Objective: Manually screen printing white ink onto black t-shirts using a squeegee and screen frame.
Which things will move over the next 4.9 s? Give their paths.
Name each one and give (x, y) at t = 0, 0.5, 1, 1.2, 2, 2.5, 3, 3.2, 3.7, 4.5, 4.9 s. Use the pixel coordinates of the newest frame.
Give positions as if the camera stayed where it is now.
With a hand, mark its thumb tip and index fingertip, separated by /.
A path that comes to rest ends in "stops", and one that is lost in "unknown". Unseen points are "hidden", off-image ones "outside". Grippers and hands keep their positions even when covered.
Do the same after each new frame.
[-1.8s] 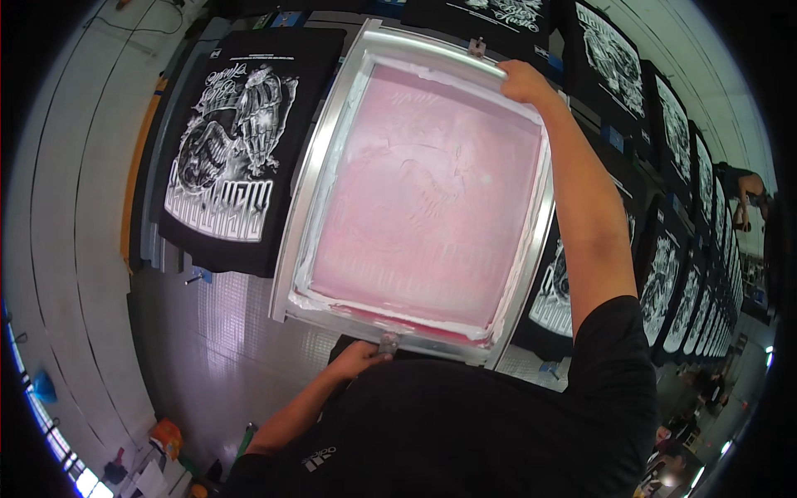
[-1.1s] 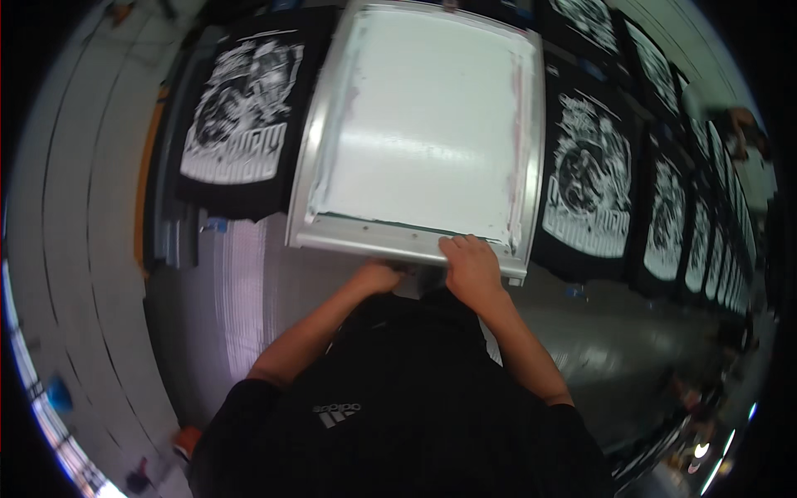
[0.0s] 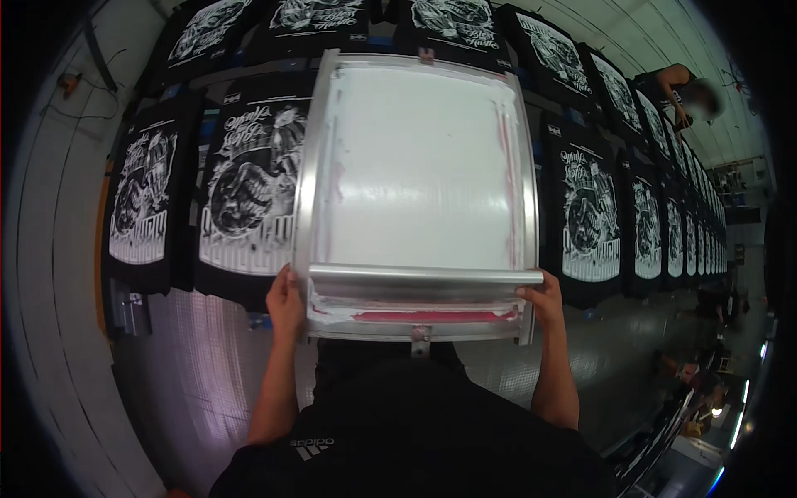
aluminium screen printing frame: (421, 193) (459, 207) (459, 207) (455, 204) (477, 201) stops
metal-handled squeegee: (423, 279) (471, 280) (470, 264) (465, 261) (515, 293) (524, 319) (497, 303) (477, 301) (479, 300) (497, 153) (478, 149)
left hand: (291, 272)/(289, 265) (355, 273)/(343, 271) (354, 258)/(346, 253) (353, 261)/(345, 257) (212, 402)/(233, 407) (156, 330)/(168, 350) (254, 439)/(269, 457) outside (464, 352)/(461, 315) (421, 142)/(423, 130) (415, 143)/(417, 133)
right hand: (518, 293)/(521, 277) (552, 284)/(553, 269) (548, 275)/(548, 262) (544, 274)/(543, 260) (573, 296)/(569, 283) (577, 305)/(571, 291) (571, 303)/(564, 289) (560, 306)/(556, 292) (557, 308)/(554, 301) (561, 170)/(555, 161) (537, 164)/(535, 153)

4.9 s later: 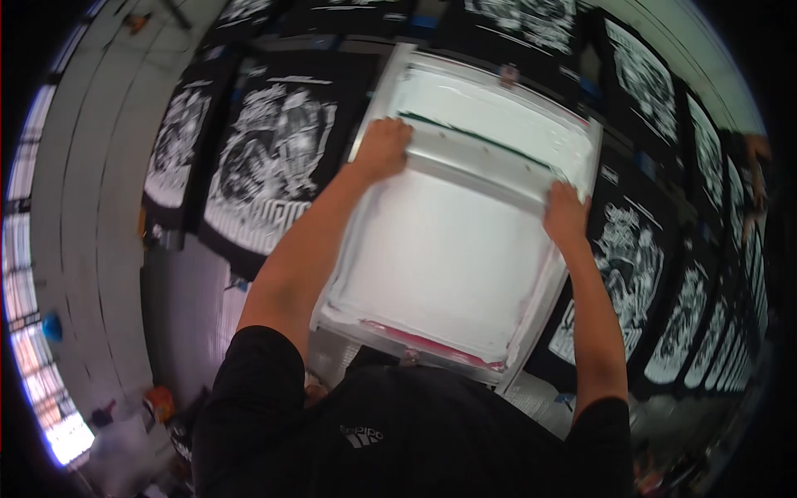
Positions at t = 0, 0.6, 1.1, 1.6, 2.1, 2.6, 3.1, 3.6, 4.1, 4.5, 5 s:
metal-handled squeegee: (476, 168) (440, 313) (439, 385) (444, 379) (445, 371) (438, 381) (514, 135) (467, 344) (454, 368) (521, 121) (458, 380)
left hand: (400, 150)/(405, 138) (356, 288)/(358, 275) (352, 366)/(355, 359) (362, 367)/(367, 358) (361, 362)/(368, 352) (356, 374)/(365, 360) (433, 117)/(430, 95) (356, 323)/(366, 304) (358, 358)/(373, 346) (445, 103)/(436, 78) (358, 363)/(370, 351)
right hand: (552, 202)/(554, 188) (534, 356)/(536, 337) (524, 409)/(522, 393) (529, 407)/(527, 389) (533, 400)/(529, 383) (520, 407)/(518, 390) (596, 177)/(593, 164) (567, 367)/(560, 348) (534, 396)/(534, 376) (602, 166)/(595, 146) (544, 402)/(540, 384)

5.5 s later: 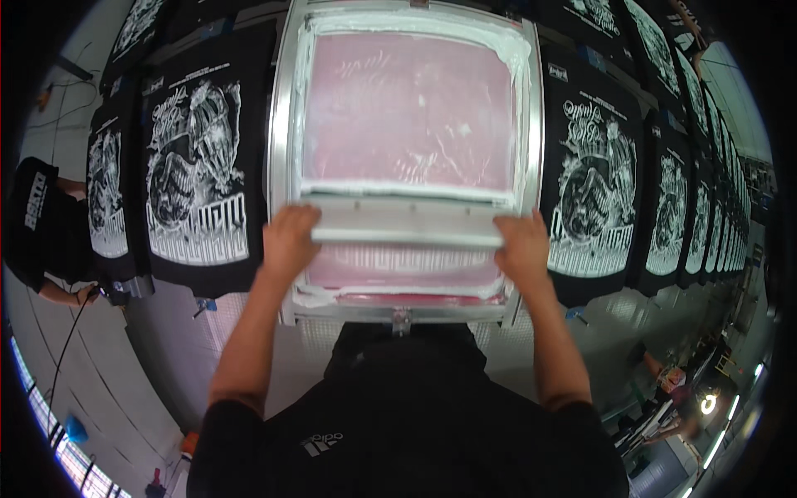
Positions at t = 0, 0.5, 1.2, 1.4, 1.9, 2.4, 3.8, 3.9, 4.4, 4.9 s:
aluminium screen printing frame: (408, 159) (408, 159) (403, 156) (411, 160) (408, 163) (409, 154) (576, 190) stops
metal-handled squeegee: (406, 224) (417, 7) (375, 5) (392, 42) (392, 319) (413, 276) (591, 249) (590, 252) (586, 282) (625, 159)
left hand: (309, 233)/(317, 214) (333, 18)/outside (405, 341)/(393, 347) (411, 334)/(396, 338) (416, 323)/(409, 311) (249, 293)/(257, 294) (511, 251)/(492, 238) (508, 253)/(491, 240) (575, 287)/(566, 271) (582, 142)/(581, 127)
right hand: (507, 245)/(498, 221) (518, 31)/(503, 16) (454, 16)/(435, 3) (472, 56)/(450, 39) (451, 336)/(436, 319) (507, 293)/(516, 273) (641, 266)/(640, 253) (639, 267)/(639, 254) (636, 291)/(639, 282) (660, 180)/(657, 167)

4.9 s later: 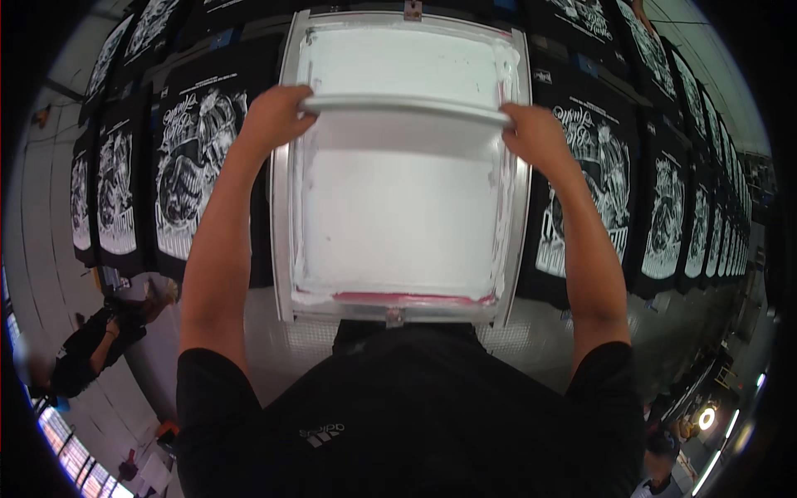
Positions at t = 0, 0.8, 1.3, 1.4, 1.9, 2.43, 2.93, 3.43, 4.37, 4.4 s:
metal-handled squeegee: (406, 112) (401, 309) (404, 213) (406, 147) (407, 138) (403, 316) (412, 43) (403, 305) (413, 28) (410, 23)
left hand: (311, 115)/(309, 99) (318, 316)/(318, 302) (313, 226)/(319, 206) (317, 159)/(320, 137) (317, 143)/(302, 123) (317, 314)/(325, 301) (339, 54)/(328, 37) (315, 306)/(318, 297) (336, 39)/(324, 21) (334, 34)/(321, 15)
right hand: (512, 130)/(505, 114) (491, 319)/(485, 302) (498, 237)/(489, 213) (503, 170)/(494, 150) (516, 157)/(506, 140) (488, 321)/(481, 301) (500, 64)/(491, 49) (497, 312)/(488, 293) (503, 50)/(490, 35) (503, 44)/(490, 29)

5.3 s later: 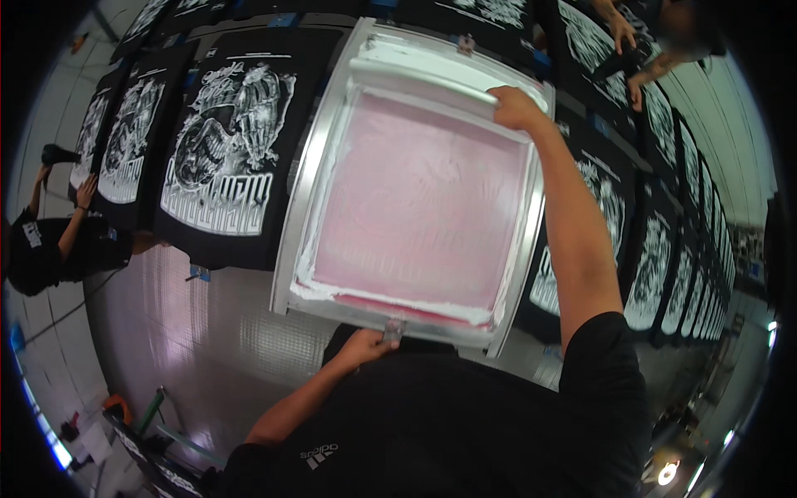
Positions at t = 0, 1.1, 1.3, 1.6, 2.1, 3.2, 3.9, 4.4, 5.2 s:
aluminium screen printing frame: (418, 189) (409, 175) (422, 182) (509, 214) (555, 230) stops
metal-handled squeegee: (431, 85) (405, 277) (423, 278) (516, 309) (570, 305) (567, 291) (583, 323) (601, 166) (613, 169)
left hand: (397, 345)/(381, 350) (248, 246)/(250, 248) (273, 238)/(283, 248) (390, 280)/(388, 268) (498, 295)/(483, 285) (494, 278)/(481, 268) (544, 321)/(550, 310) (560, 153)/(564, 140) (582, 142)/(585, 132)
right hand: (502, 110)/(488, 92) (491, 301)/(496, 284) (505, 301)/(507, 289) (583, 335)/(587, 321) (620, 319)/(621, 307) (615, 312)/(617, 301) (613, 333)/(611, 325) (629, 194)/(630, 183) (640, 199)/(637, 190)

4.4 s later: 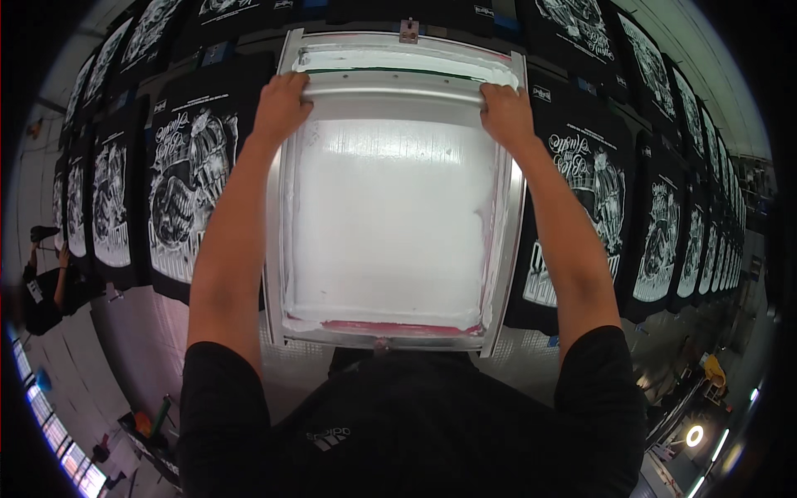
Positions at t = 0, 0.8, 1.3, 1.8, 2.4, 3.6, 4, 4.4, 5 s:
metal-handled squeegee: (394, 90) (420, 86) (480, 218) (406, 205) (335, 207) (399, 258) (386, 343) (386, 328) (408, 71)
left hand: (308, 105)/(307, 88) (327, 77)/(329, 62) (470, 129)/(486, 132) (324, 132)/(327, 130) (356, 306)/(338, 299) (285, 258)/(290, 237) (306, 345)/(305, 333) (304, 328)/(307, 316) (332, 79)/(324, 61)
right hand: (487, 111)/(483, 95) (516, 115)/(510, 103) (457, 325)/(478, 317) (480, 287)/(482, 273) (366, 116)/(347, 115) (519, 270)/(514, 248) (479, 352)/(472, 337) (478, 342)/(470, 323) (504, 92)/(495, 78)

